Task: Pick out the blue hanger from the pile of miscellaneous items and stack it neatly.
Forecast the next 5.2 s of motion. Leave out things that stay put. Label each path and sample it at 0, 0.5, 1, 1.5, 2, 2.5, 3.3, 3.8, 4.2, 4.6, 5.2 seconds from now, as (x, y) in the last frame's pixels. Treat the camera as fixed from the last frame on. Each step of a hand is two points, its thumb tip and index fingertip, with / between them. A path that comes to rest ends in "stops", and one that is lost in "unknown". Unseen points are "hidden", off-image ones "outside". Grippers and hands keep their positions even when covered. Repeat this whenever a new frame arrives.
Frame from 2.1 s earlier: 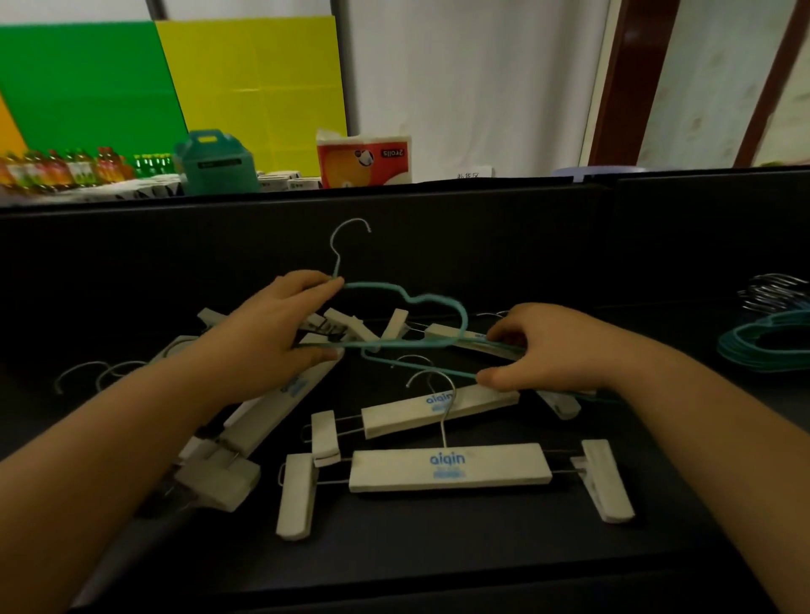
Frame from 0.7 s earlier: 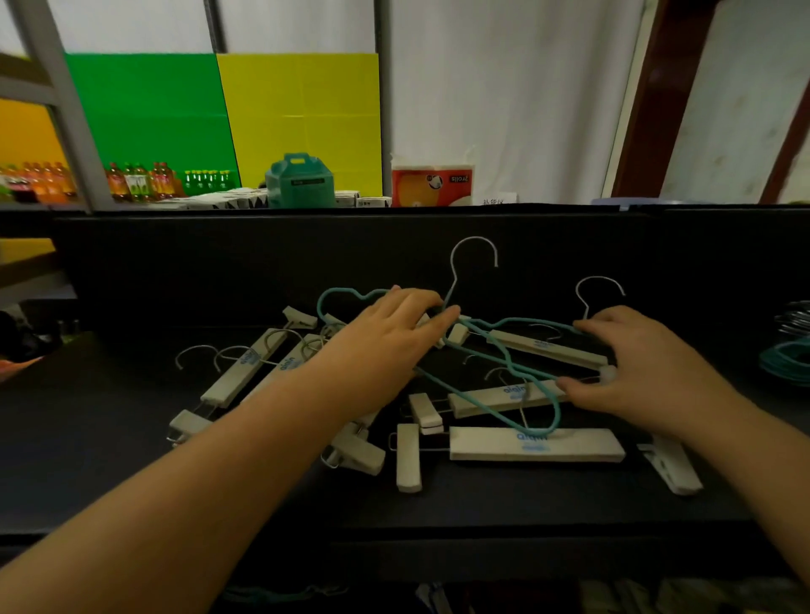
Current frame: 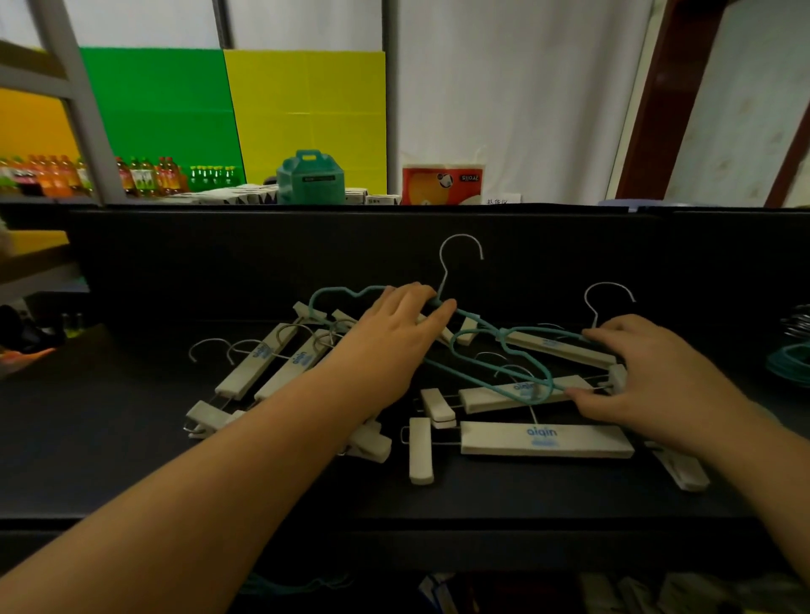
teal clothes hanger: (428, 333) (431, 329) (424, 277) (421, 295) (415, 321) (427, 335) (422, 327) (368, 298) (389, 312) (441, 329) outside
teal clothes hanger: (589, 365) (571, 358) (548, 348) (493, 359) (487, 364) (487, 363) (492, 360) (487, 362) (513, 344) (628, 365) outside
left hand: (410, 355)/(456, 290) (434, 358)/(445, 291) (441, 297)/(427, 259) (445, 314)/(413, 265) (441, 344)/(407, 289) (444, 355)/(405, 315) (444, 349)/(405, 312) (408, 315)/(345, 295) (407, 348)/(382, 265) (456, 371)/(423, 269) outside
right hand: (563, 394)/(583, 322) (554, 385)/(571, 319) (538, 373)/(546, 309) (495, 383)/(490, 318) (486, 387)/(484, 344) (484, 382)/(484, 338) (483, 382)/(484, 343) (483, 382)/(488, 334) (504, 371)/(510, 304) (623, 407)/(622, 321) outside

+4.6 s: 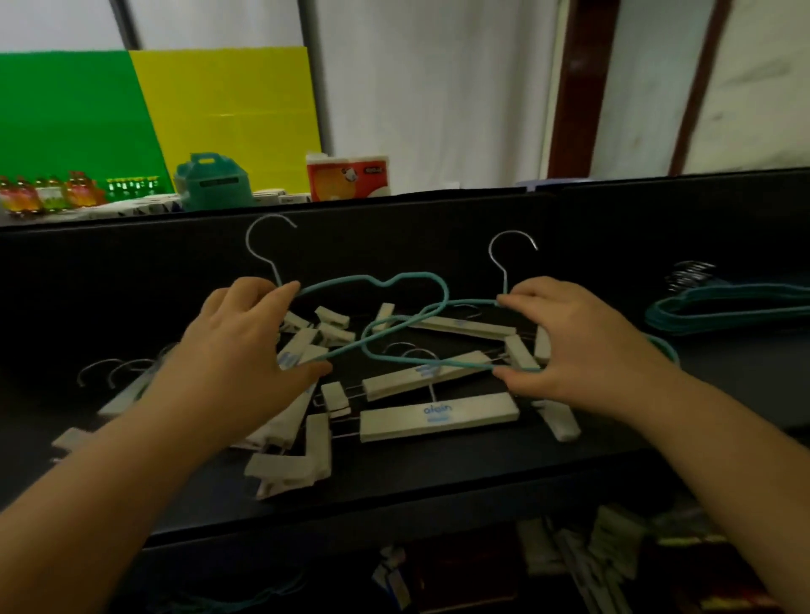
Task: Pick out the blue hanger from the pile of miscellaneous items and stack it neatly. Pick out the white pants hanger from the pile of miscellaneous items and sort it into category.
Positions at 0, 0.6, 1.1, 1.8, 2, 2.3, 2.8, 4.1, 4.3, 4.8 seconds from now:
teal clothes hanger: (306, 323) (709, 310) (700, 285) (801, 281) (806, 282) (805, 285) hidden hidden hidden hidden
teal clothes hanger: (506, 335) outside outside outside outside (808, 257) (745, 296) (722, 301) stops
left hand: (334, 362)/(296, 266) (703, 354)/(649, 260) (708, 312)/(648, 257) (803, 302)/(759, 271) outside/(747, 268) (706, 295)/(658, 275) (680, 299)/(636, 278) (439, 494)/(375, 434) (392, 447)/(351, 390) (318, 375)/(299, 335)
right hand: (493, 374)/(493, 295) outside outside outside outside outside/(808, 225) (788, 304)/(736, 267) (616, 414)/(574, 353) (529, 410)/(497, 352) (446, 415)/(411, 375)

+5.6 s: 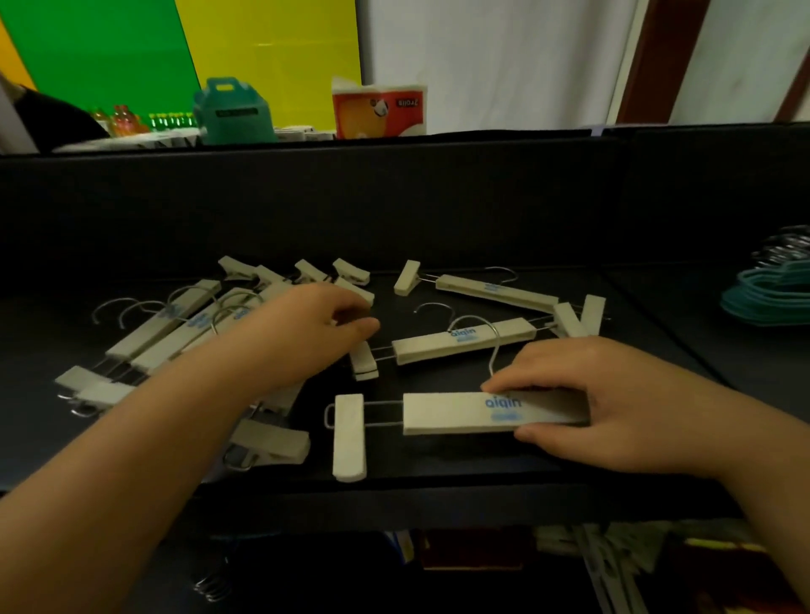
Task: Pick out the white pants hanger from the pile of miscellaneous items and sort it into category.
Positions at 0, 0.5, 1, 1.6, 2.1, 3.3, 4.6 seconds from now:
white pants hanger: (500, 410) (590, 377) (751, 356) outside outside outside outside
white pants hanger: (463, 339) (463, 331) (472, 288) outside outside outside hidden
left hand: (380, 322)/(377, 301) (408, 347)/(404, 349) (437, 316)/(431, 286) outside outside outside outside
right hand: (516, 434)/(473, 387) (601, 412)/(572, 357) (753, 392)/(741, 330) outside outside outside outside

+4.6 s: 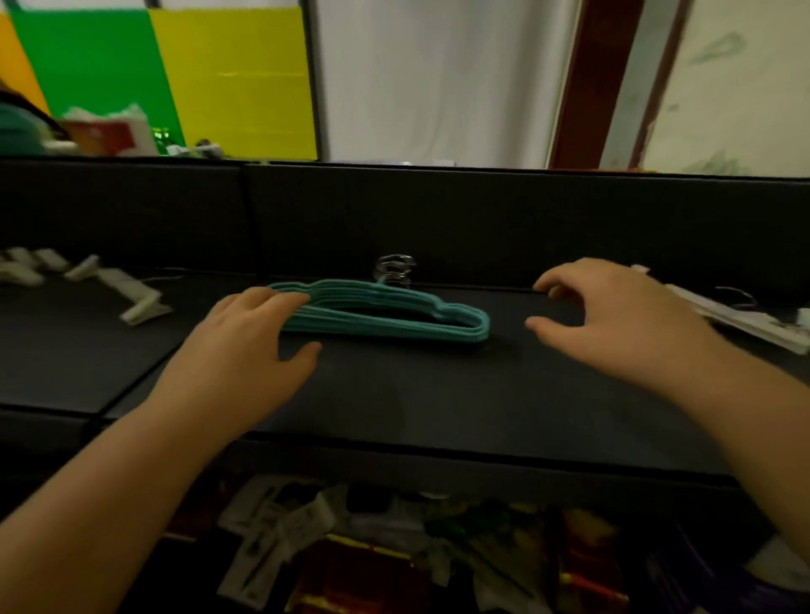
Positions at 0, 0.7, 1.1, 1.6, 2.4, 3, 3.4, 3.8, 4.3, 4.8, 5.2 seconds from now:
white pants hanger: (127, 285) (127, 285) (127, 285) (127, 285) (100, 271) (237, 316) (457, 346) (633, 347) outside outside outside
white pants hanger: hidden outside outside outside outside (77, 247) (270, 269) (441, 249) (608, 242) (754, 305) (777, 309)
left hand: (321, 343)/(308, 283) outside outside outside outside (74, 271)/(89, 232) (256, 293)/(273, 258) (426, 271)/(438, 242) (594, 258)/(587, 246) (729, 320)/(719, 292) (701, 312)/(684, 277)
right hand: (520, 322)/(526, 281) (30, 352)/(55, 309) outside outside/(28, 278) (86, 283)/(110, 261) (221, 330)/(248, 319) (449, 366)/(475, 343) (634, 363)/(642, 351) outside outside outside

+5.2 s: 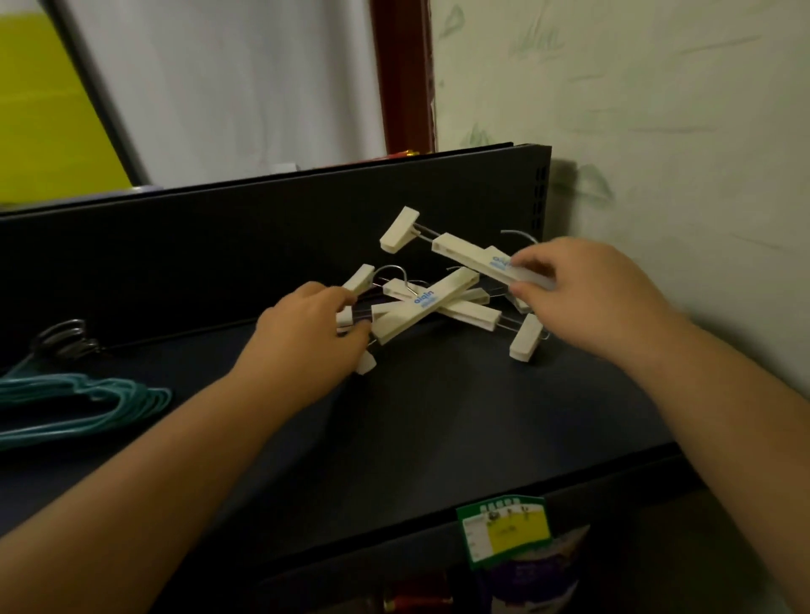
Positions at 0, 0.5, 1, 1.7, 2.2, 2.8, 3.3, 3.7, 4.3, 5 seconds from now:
white pants hanger: (496, 263) (421, 282) (389, 288) hidden hidden hidden hidden hidden hidden hidden
left hand: (368, 321)/(357, 283) (298, 341)/(278, 290) (231, 368)/(216, 308) outside outside outside outside outside outside outside
right hand: (512, 279)/(503, 256) (420, 292)/(423, 257) (348, 341)/(346, 286) outside outside outside outside outside outside outside

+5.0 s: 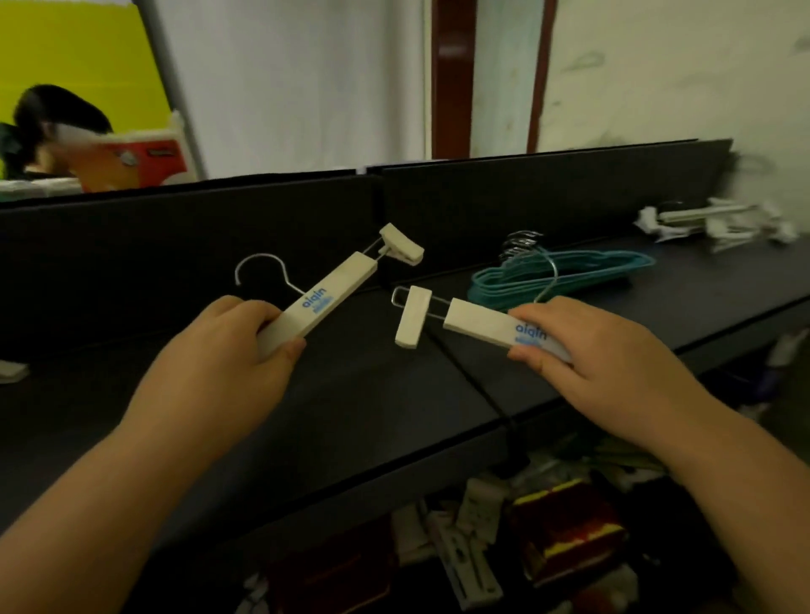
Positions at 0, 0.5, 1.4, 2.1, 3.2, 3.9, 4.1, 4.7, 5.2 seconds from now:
white pants hanger: (315, 304) (605, 253) (708, 197) (689, 211) (678, 216) (678, 216) hidden hidden hidden
white pants hanger: (525, 334) (803, 274) outside outside outside outside hidden hidden hidden
left hand: (307, 335)/(291, 302) (616, 270)/(588, 250) (714, 206)/(699, 206) (701, 211)/(676, 207) (721, 225)/(701, 205) (624, 292)/(583, 250) (547, 343)/(495, 289) (234, 420)/(176, 365) outside
right hand: (514, 349)/(503, 314) (779, 286)/(757, 264) outside outside/(797, 217) (809, 228)/(783, 211) (687, 268)/(664, 237) (602, 290)/(578, 257) (347, 365)/(323, 321) (13, 448)/(21, 389)

